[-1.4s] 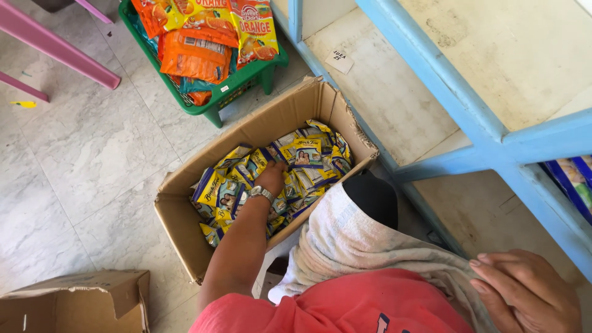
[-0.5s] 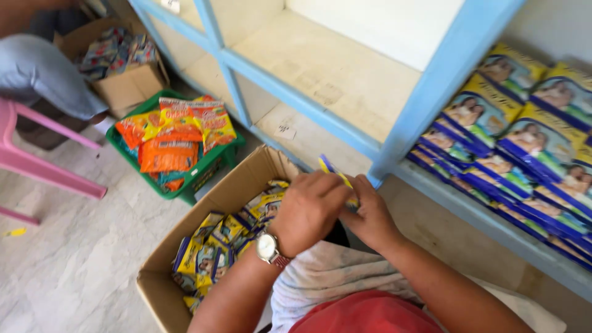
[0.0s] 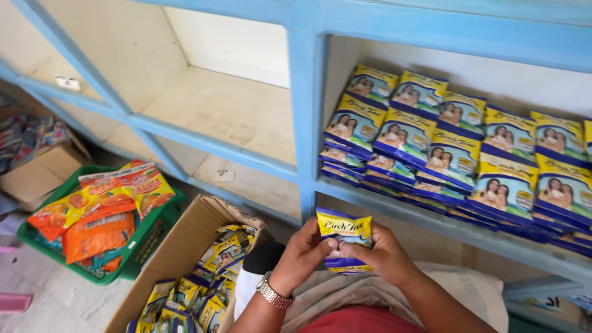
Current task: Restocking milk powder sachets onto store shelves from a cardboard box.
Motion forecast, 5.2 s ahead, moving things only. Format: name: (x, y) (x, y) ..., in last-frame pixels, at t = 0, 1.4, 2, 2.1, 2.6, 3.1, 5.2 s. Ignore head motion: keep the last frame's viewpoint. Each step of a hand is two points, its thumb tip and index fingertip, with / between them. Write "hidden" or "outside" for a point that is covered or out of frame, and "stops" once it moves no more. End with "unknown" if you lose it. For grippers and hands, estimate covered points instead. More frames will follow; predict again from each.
yellow Birch Tree twin milk sachet: (345, 242) (365, 261) (382, 241) (378, 239) (392, 178) (371, 76) hidden
left hand: (335, 241)/(338, 223) (363, 236)/(361, 244) (368, 249)/(370, 243) (365, 245)/(367, 241) (359, 223)/(360, 206) (343, 118)/(346, 110) outside/(176, 315)
right hand: (347, 246)/(343, 233) (378, 244)/(374, 251) (407, 219)/(405, 208) (406, 220)/(404, 205) (424, 158)/(419, 148) (399, 49)/(398, 57) unknown

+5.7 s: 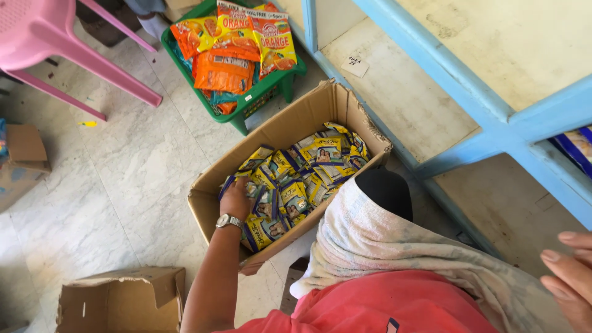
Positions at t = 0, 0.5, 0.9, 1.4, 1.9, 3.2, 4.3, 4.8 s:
yellow Birch Tree twin milk sachet: (231, 186) (232, 183) (296, 161) (467, 258) (414, 235) outside outside (550, 248)
left hand: (250, 197)/(249, 179) (244, 194)/(250, 181) (285, 163)/(286, 141) (447, 268)/(480, 279) (415, 238)/(426, 237) (585, 271)/outside (575, 259)/(574, 253) (551, 224)/(554, 212)
right hand: (546, 274)/(555, 258) (536, 303)/(541, 283) (466, 250)/(456, 239) (458, 216)/(456, 194) (414, 235)/(408, 222) outside outside (547, 259)/(543, 256)

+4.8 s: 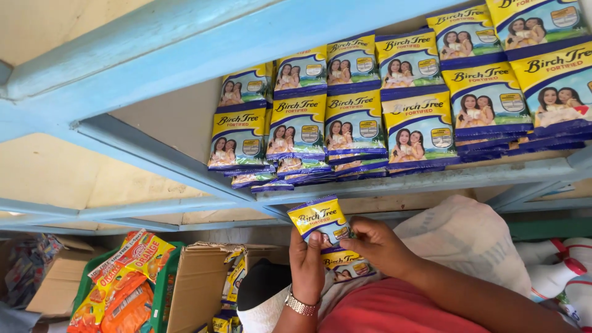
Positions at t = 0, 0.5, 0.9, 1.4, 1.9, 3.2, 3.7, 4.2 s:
yellow Birch Tree twin milk sachet: (331, 242) (335, 246) (372, 203) (391, 151) (339, 83) hidden hidden hidden
left hand: (314, 233)/(315, 221) (324, 236)/(323, 225) (349, 246)/(344, 230) (359, 208)/(361, 206) (323, 142)/(328, 141) outside outside/(238, 327) outside/(259, 331)
right hand: (343, 244)/(344, 243) (339, 244)/(331, 226) (387, 189)/(379, 176) (426, 117)/(420, 102) (358, 48)/(361, 47) unknown

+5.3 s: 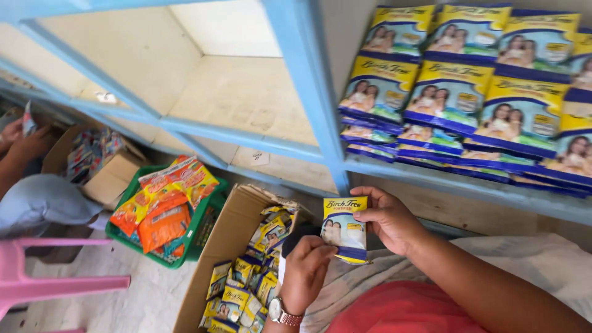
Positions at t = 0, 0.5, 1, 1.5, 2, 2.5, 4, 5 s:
yellow Birch Tree twin milk sachet: (345, 228) (366, 238) (421, 225) (529, 207) outside outside outside outside
left hand: (325, 259)/(333, 250) (355, 247)/(356, 233) (399, 231)/(400, 213) (450, 229)/(446, 194) (585, 154)/outside (572, 152)/(586, 129) (484, 223)/(495, 219) (401, 208)/(407, 205)
right hand: (355, 214)/(350, 195) (385, 246)/(379, 229) (427, 235)/(433, 228) (571, 193)/outside outside (578, 77)/(582, 42) (571, 177)/(587, 109) (548, 85)/(585, 28)

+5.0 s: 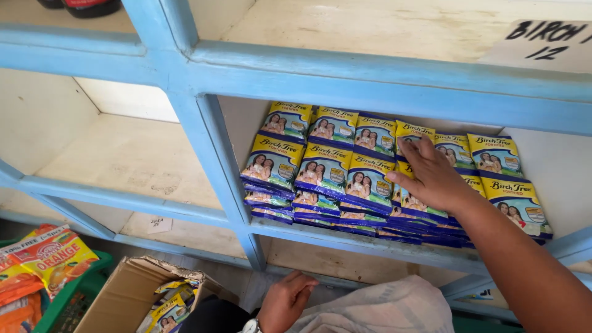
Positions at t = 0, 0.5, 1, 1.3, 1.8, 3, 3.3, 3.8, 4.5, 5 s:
yellow Birch Tree twin milk sachet: (416, 165) hidden hidden hidden hidden (389, 149) stops
yellow Birch Tree twin milk sachet: hidden hidden hidden hidden outside (284, 288) (288, 288) (302, 273) (319, 271) (318, 276)
left hand: (309, 288)/(314, 284) (261, 304)/(267, 292) outside outside outside (266, 280)/(261, 260) (277, 271)/(279, 273) (289, 276)/(291, 271) (304, 287)/(305, 286) (300, 301)/(303, 295)

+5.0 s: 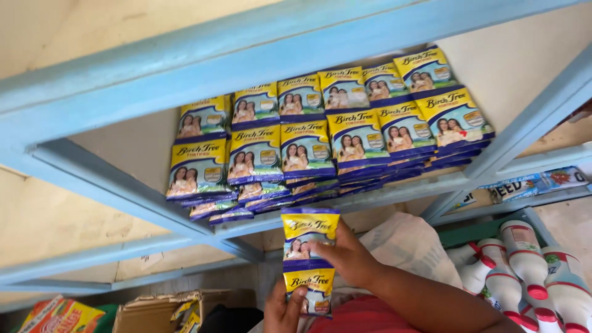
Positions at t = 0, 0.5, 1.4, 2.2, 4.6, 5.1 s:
yellow Birch Tree twin milk sachet: (309, 263) (331, 216) (358, 82) (368, 86) hidden hidden
left hand: (302, 290)/(304, 282) (314, 264)/(300, 238) (356, 125)/(360, 113) (375, 134)/(380, 115) outside outside
right hand: (312, 244)/(309, 223) (349, 195)/(363, 154) (362, 48)/(367, 38) (354, 55)/(348, 40) (296, 256)/(280, 249) (245, 293)/(227, 288)

